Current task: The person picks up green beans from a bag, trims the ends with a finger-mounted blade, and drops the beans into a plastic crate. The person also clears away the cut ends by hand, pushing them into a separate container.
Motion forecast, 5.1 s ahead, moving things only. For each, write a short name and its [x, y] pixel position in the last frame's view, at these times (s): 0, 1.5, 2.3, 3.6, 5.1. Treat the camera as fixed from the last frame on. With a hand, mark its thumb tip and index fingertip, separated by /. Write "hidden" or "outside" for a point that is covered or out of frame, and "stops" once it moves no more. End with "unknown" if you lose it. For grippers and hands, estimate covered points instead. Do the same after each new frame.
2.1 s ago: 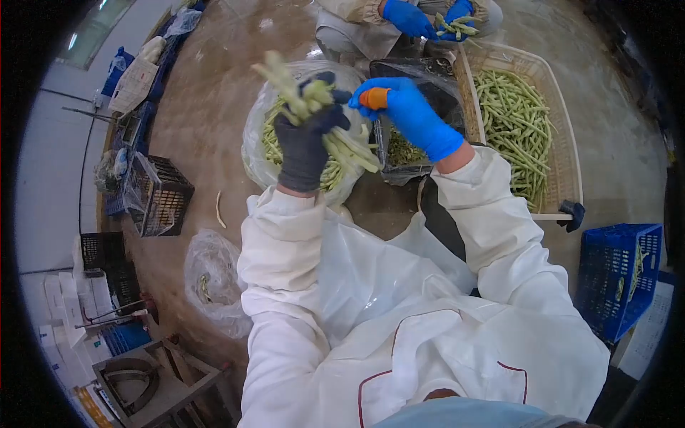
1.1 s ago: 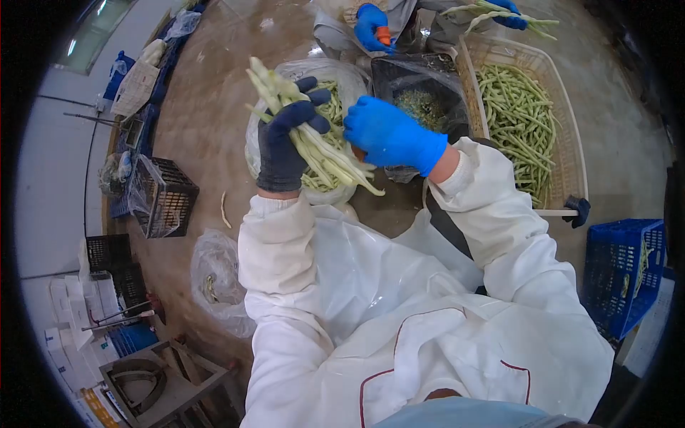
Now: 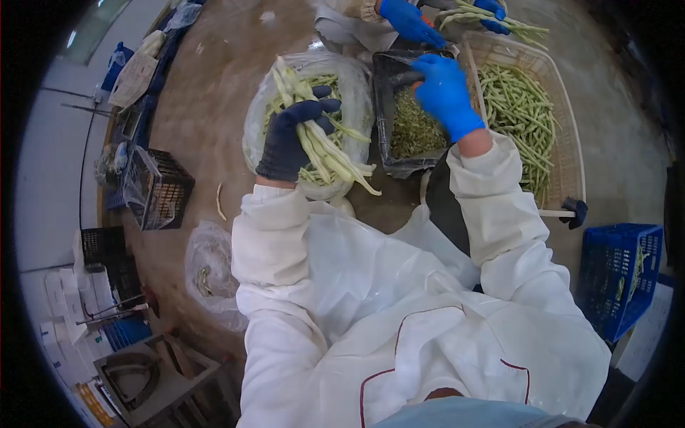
bunch of green beans: [316, 131] [288, 120] [356, 105] [247, 119] [311, 109]
green bean: hidden hidden hidden [312, 92] [345, 94]
left hand: [313, 108]/[325, 93] [289, 97]/[286, 87] [349, 122]/[346, 103] [236, 100]/[233, 85] [345, 109]/[343, 92]
right hand: [410, 76]/[408, 62] [368, 126]/[362, 110] [376, 109]/[371, 103] [374, 106]/[366, 97] [371, 94]/[360, 101]

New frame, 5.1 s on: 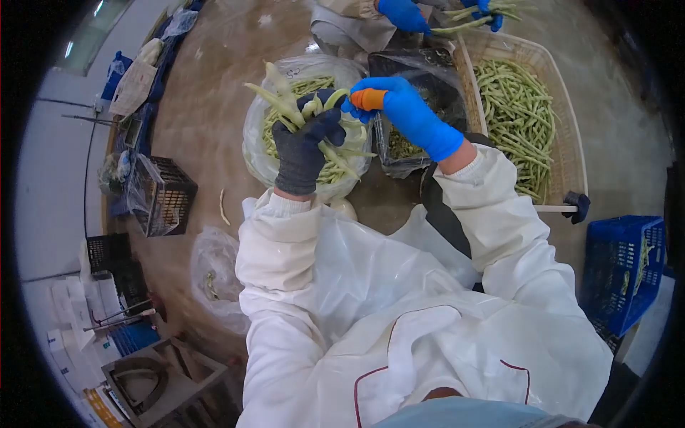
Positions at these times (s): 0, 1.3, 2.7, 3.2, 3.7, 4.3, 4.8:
bunch of green beans: [302, 116] [225, 138] [316, 120] [219, 131] [292, 119] [330, 106] [322, 105]
green bean: [335, 98] [339, 80] hidden hidden hidden hidden hidden
green bean: hidden hidden [346, 119] [218, 115] [337, 69] hidden hidden
left hand: [336, 114]/[333, 97] [221, 116]/[213, 106] [343, 140]/[341, 119] [210, 118]/[206, 103] [304, 99]/[297, 78] [356, 127]/[356, 118] [346, 125]/[339, 111]
right hand: [361, 97]/[351, 105] [380, 96]/[376, 82] [373, 109]/[361, 110] [423, 86]/[419, 79] [379, 97]/[375, 86] [369, 113]/[354, 103] [360, 117]/[355, 107]

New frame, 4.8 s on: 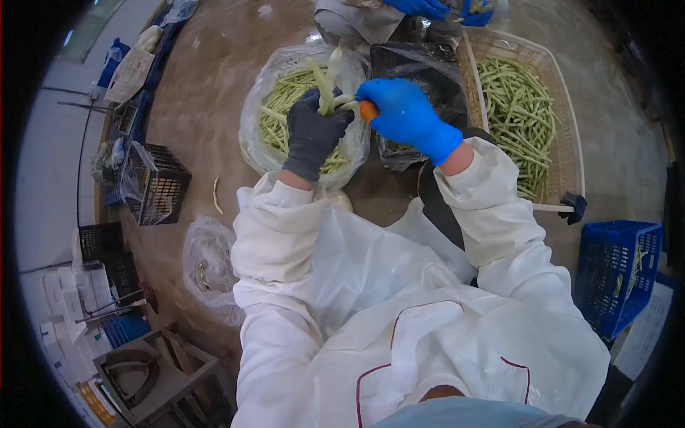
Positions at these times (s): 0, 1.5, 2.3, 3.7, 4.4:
bunch of green beans: [326, 91] [325, 100] [316, 98] [271, 116] [303, 98]
green bean: [344, 101] [350, 102] [361, 74] [467, 34] hidden
left hand: [350, 112]/[344, 98] [335, 114]/[324, 94] [348, 101]/[343, 89] [288, 98]/[289, 81] [330, 115]/[327, 103]
right hand: [365, 105]/[360, 94] [364, 109]/[358, 97] [380, 78]/[368, 73] [482, 84]/[480, 61] [350, 111]/[338, 99]

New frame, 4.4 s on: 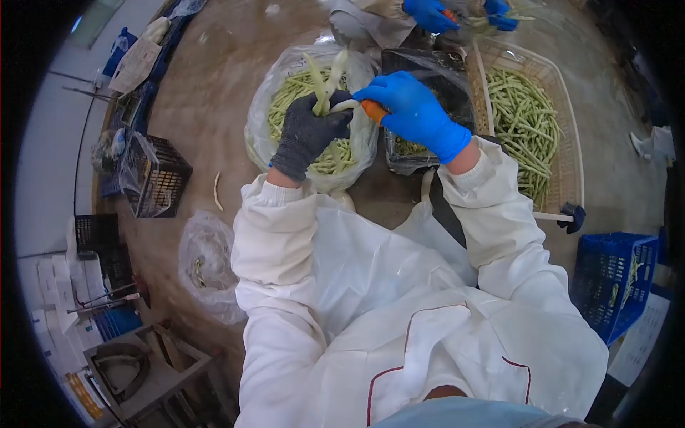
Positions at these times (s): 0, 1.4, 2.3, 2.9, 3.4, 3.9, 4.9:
bunch of green beans: [324, 94] [257, 105] [336, 90] [341, 92] [247, 102] [308, 90] [358, 109]
left hand: [350, 113]/[348, 101] [236, 83]/[249, 67] [351, 101]/[345, 85] [349, 108]/[339, 98] [251, 85]/[256, 76] [339, 102]/[337, 89] [356, 121]/[355, 105]
right hand: [371, 110]/[360, 98] [410, 103]/[405, 97] [376, 98]/[369, 86] [391, 101]/[373, 80] [406, 95]/[405, 91] [382, 86]/[368, 81] [378, 91]/[368, 85]

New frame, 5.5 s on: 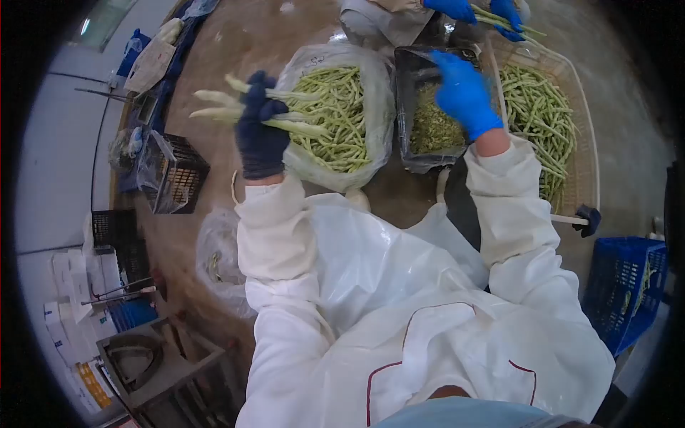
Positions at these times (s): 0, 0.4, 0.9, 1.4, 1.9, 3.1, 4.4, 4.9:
bunch of green beans: [257, 112] [296, 106] [379, 107] [370, 101] [292, 106] [353, 95] [361, 100] [362, 101]
green bean: [273, 93] [457, 70] hidden hidden hidden hidden hidden hidden
green bean: hidden hidden [402, 100] [396, 91] [298, 90] [382, 87] hidden hidden
left hand: [268, 93]/[265, 78] [322, 93]/[326, 80] [374, 121]/[373, 98] [390, 115]/[389, 96] [276, 85]/[288, 63] [377, 108]/[375, 96] [370, 116]/[368, 103] [369, 113]/[365, 99]
right hand: [432, 85]/[429, 60] [475, 88]/[476, 80] [421, 97]/[414, 91] [421, 81]/[410, 78] [406, 102]/[392, 81] [402, 94]/[393, 83] [433, 84]/[415, 56] [403, 88]/[396, 77]

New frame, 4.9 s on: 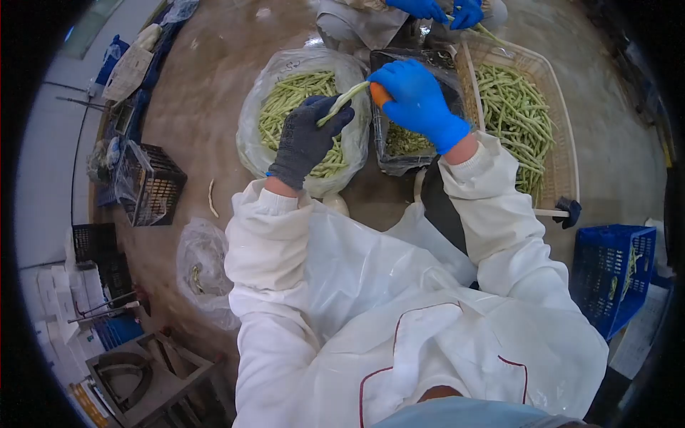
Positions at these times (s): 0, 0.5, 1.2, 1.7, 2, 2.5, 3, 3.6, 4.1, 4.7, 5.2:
bunch of green beans: [338, 105] [233, 112] [218, 124] [256, 108] [321, 109] [330, 114] [228, 124] [253, 124] [325, 121] [327, 101] [265, 122]
green bean: [347, 96] [231, 109] [317, 92] [322, 94] [339, 98] [350, 102] [240, 98] hidden hidden hidden hidden
left hand: [346, 116]/[342, 102] [212, 93]/[226, 76] [220, 95]/[210, 83] [268, 109]/[262, 89] [324, 115]/[328, 95] [340, 116]/[345, 98] [207, 101]/[215, 80] [261, 99]/[261, 79] [337, 123]/[332, 114] [334, 106]/[337, 96] [226, 92]/[246, 78]
right hand: [380, 90]/[373, 80] [403, 98]/[403, 93] [365, 107]/[365, 99] [379, 103]/[375, 94] [367, 108]/[357, 96] [374, 99]/[362, 92] [414, 90]/[411, 74] [512, 105]/[514, 88] [341, 123]/[331, 112] [346, 93]/[335, 95] [386, 103]/[384, 96]

